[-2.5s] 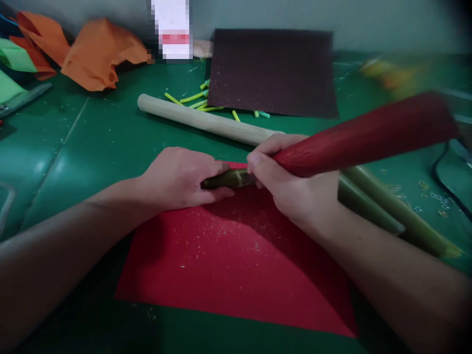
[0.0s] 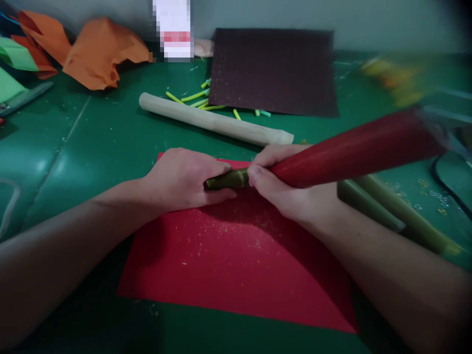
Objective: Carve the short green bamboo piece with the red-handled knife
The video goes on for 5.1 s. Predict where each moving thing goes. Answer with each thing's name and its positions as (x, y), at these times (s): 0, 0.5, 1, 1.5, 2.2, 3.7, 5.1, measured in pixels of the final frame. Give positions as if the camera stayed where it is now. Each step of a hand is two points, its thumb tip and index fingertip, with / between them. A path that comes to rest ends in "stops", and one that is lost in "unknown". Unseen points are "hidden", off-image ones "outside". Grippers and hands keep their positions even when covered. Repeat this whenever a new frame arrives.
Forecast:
right hand: (246, 167)/(258, 187) (246, 168)/(257, 187) (245, 166)/(256, 185) (248, 159)/(257, 180) (242, 167)/(256, 186) (243, 165)/(255, 184) (247, 154)/(256, 176)

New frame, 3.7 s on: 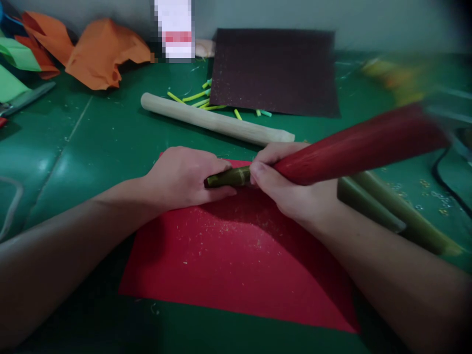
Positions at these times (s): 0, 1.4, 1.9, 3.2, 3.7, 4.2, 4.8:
right hand: (244, 164)/(256, 184) (248, 154)/(257, 175) (248, 155)/(256, 175) (252, 154)/(258, 174) (248, 161)/(257, 179) (250, 156)/(258, 177) (251, 154)/(257, 174)

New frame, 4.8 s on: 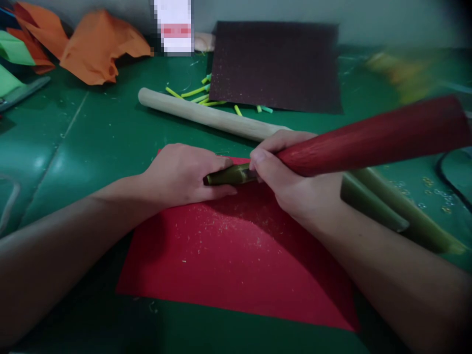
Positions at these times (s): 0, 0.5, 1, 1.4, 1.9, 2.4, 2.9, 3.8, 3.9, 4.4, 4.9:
right hand: (252, 150)/(257, 171) (249, 154)/(257, 174) (253, 151)/(259, 172) (252, 151)/(259, 173) (250, 151)/(256, 172) (251, 151)/(260, 173) (252, 153)/(259, 174) (248, 162)/(257, 183) stops

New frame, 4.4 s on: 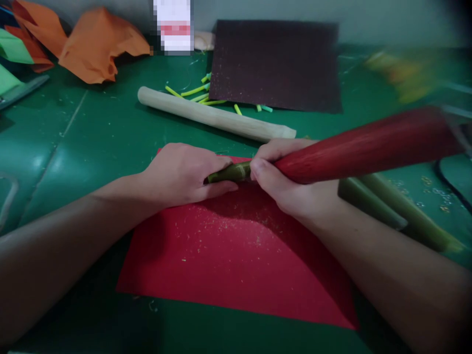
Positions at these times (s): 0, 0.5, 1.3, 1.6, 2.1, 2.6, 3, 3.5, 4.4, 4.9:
red-handled carving knife: (349, 152) (346, 151) (365, 146) (350, 155) (347, 154) (347, 151) (353, 149) (352, 151) (348, 150) (344, 154)
right hand: (246, 162)/(257, 184) (246, 161)/(257, 182) (254, 154)/(263, 176) (248, 162)/(259, 184) (246, 162)/(259, 183) (246, 163)/(258, 184) (249, 158)/(259, 181) (248, 160)/(260, 182) (248, 157)/(258, 176) (245, 165)/(256, 184)

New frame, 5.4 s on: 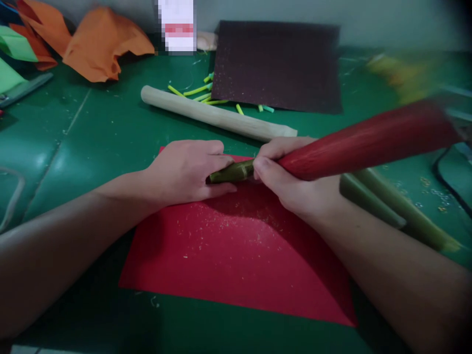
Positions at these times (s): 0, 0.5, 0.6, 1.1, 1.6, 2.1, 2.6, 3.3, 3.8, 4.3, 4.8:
red-handled carving knife: (352, 148) (360, 148) (354, 148) (366, 147) (350, 152) (350, 151) (357, 145) (353, 148) (357, 147) (369, 146) (346, 154)
right hand: (251, 159)/(262, 180) (253, 156)/(261, 178) (252, 157)/(262, 179) (254, 153)/(263, 175) (250, 157)/(259, 177) (249, 160)/(260, 181) (253, 153)/(261, 176) (251, 157)/(260, 178) (250, 155)/(263, 178) (263, 142)/(266, 167) (247, 163)/(260, 182)

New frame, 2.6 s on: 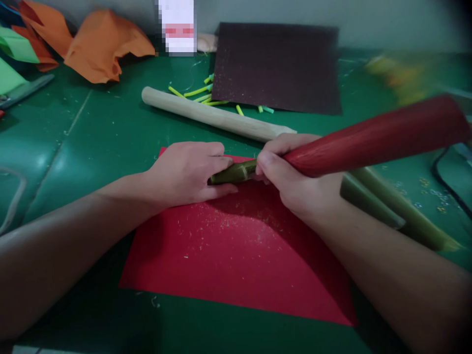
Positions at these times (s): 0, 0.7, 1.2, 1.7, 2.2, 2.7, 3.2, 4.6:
red-handled carving knife: (357, 145) (353, 147) (357, 146) (369, 145) (346, 154) (350, 151) (357, 146) (352, 138)
right hand: (253, 153)/(262, 176) (252, 157)/(260, 178) (250, 155)/(263, 178) (263, 142)/(267, 167) (248, 163)/(261, 182) (253, 159)/(262, 182) (254, 154)/(264, 176) (258, 153)/(266, 170)

